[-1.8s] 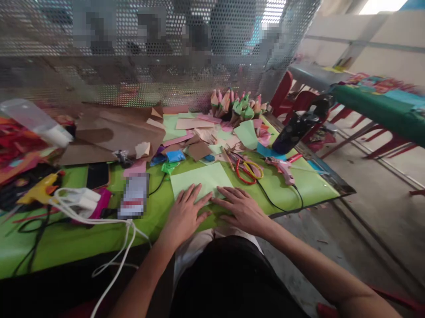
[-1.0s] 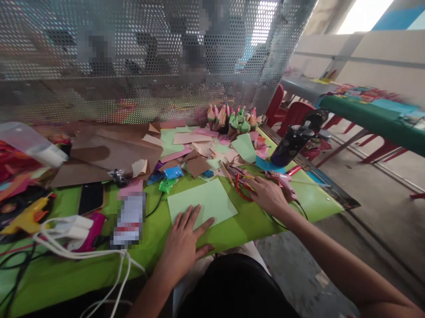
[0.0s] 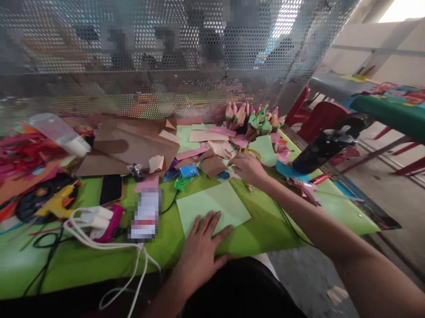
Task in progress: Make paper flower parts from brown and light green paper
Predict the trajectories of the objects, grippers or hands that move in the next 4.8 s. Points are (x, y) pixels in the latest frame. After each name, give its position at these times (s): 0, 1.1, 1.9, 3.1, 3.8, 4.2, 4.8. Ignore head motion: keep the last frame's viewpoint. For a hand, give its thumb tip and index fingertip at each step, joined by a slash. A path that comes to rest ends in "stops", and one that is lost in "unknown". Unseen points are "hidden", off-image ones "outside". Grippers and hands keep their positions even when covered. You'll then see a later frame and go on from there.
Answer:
light green paper sheet: (213, 208) (213, 208) (213, 208) hidden (222, 208) (225, 208) (221, 209)
blue utility knife: (224, 175) (276, 190) (293, 228) (289, 235) (279, 240) (269, 243) (257, 247)
left hand: (228, 255)/(232, 226) (237, 260)/(232, 233) (242, 221)/(240, 200) unknown
right hand: (235, 166)/(229, 166) (295, 200)/(287, 194) (304, 239)/(289, 224) (298, 243)/(283, 229) (287, 248)/(273, 234) (279, 252)/(266, 236) (271, 257)/(257, 241)

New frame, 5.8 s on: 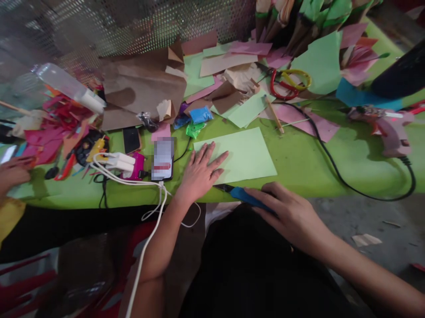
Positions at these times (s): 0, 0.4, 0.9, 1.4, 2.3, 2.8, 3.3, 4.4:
light green paper sheet: (235, 158) (237, 158) (233, 157) (243, 155) (207, 103) (190, 86) (211, 118) (220, 172)
light green paper half-sheet: hidden hidden hidden (223, 163) (211, 80) (222, 86) stops
blue utility knife: (244, 196) (219, 198) (285, 139) (278, 105) (290, 105) stops
left hand: (221, 169)/(228, 152) (217, 166)/(225, 150) (216, 155)/(214, 135) (217, 151)/(211, 140) (177, 100)/(176, 99) (175, 90)/(183, 90) (198, 133)/(208, 129) (211, 196)/(236, 173)
right hand: (258, 204)/(247, 190) (230, 204)/(220, 192) (291, 150)/(282, 131) (274, 114)/(271, 100) (251, 112)/(251, 95) (249, 121)/(244, 110) (280, 115)/(285, 66) (254, 149)/(245, 135)

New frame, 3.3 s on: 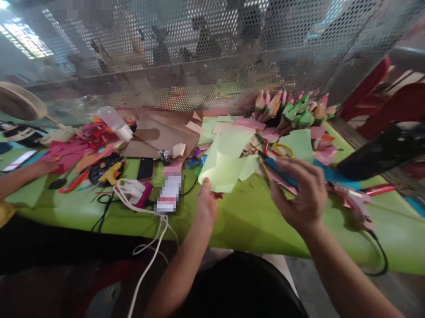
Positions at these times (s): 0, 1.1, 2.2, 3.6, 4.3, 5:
light green paper sheet: (220, 168) (222, 215) (211, 212) (226, 207) stops
left hand: (209, 178)/(217, 176) (210, 239)/(236, 220) (199, 233)/(218, 215) (226, 217)/(224, 222) (222, 214)/(220, 218) (220, 214)/(218, 211)
right hand: (272, 182)/(273, 160) (253, 200)/(246, 186) (309, 261)/(290, 249) (262, 212)/(257, 213) (264, 228)/(250, 214) (263, 228)/(252, 211)

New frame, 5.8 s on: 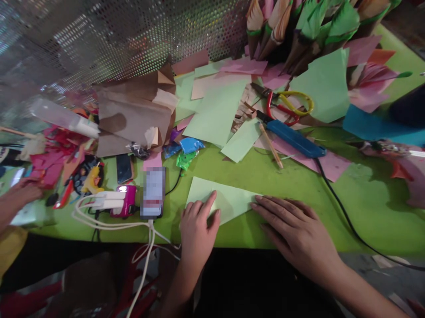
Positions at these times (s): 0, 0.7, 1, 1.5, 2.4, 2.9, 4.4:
light green paper sheet: (220, 199) (213, 201) (211, 201) (211, 202) (216, 204) (224, 208) (237, 223)
left hand: (213, 210)/(215, 192) (232, 226)/(234, 203) (242, 237)/(244, 210) (240, 234)/(241, 209) (205, 252)/(212, 230) (206, 256)/(207, 237) (203, 230)/(206, 227)
right hand: (265, 222)/(252, 206) (263, 221)/(250, 205) (265, 221)/(249, 203) (252, 234)/(242, 211) (266, 227)/(252, 207) (274, 234)/(262, 220) (258, 231)/(247, 227)

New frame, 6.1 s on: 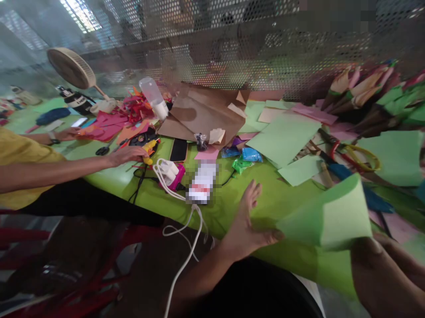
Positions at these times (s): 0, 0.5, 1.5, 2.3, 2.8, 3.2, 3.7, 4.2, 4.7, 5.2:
light green paper sheet: hidden (344, 208) (293, 222) (291, 219) (288, 208) (287, 207) (291, 204) (290, 204) (289, 205) (295, 211)
left hand: (282, 228)/(254, 181) (302, 210)/(288, 205) (269, 215)/(287, 208) (270, 231)/(274, 224) (268, 219)/(267, 223) (264, 211)/(264, 218) (281, 223)/(294, 213) (296, 253)/(304, 225) (275, 243)/(287, 223) (283, 217)/(292, 197)

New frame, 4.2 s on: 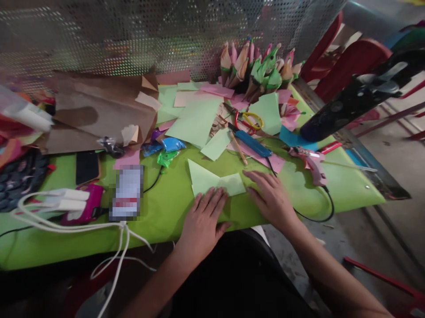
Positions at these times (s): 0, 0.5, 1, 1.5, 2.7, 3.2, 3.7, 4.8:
light green paper sheet: (213, 182) (214, 183) (215, 188) (223, 199) (221, 196) (220, 194) (217, 194) (214, 187)
blue utility knife: (252, 143) (252, 143) (252, 143) (252, 143) (252, 142) (264, 143) (285, 176) (282, 206)
left hand: (227, 220)/(227, 195) (210, 222)/(215, 199) (204, 200)/(207, 178) (214, 212)/(213, 192) (222, 230)/(225, 208) (231, 217)/(232, 207) (218, 218)/(225, 207) (219, 203)/(220, 200)
right hand: (247, 189)/(238, 172) (244, 210)/(230, 200) (234, 193)/(225, 171) (257, 205)/(243, 208) (257, 153)/(256, 141) (262, 149)/(263, 139) (301, 182)/(286, 174) (293, 213)/(279, 201)

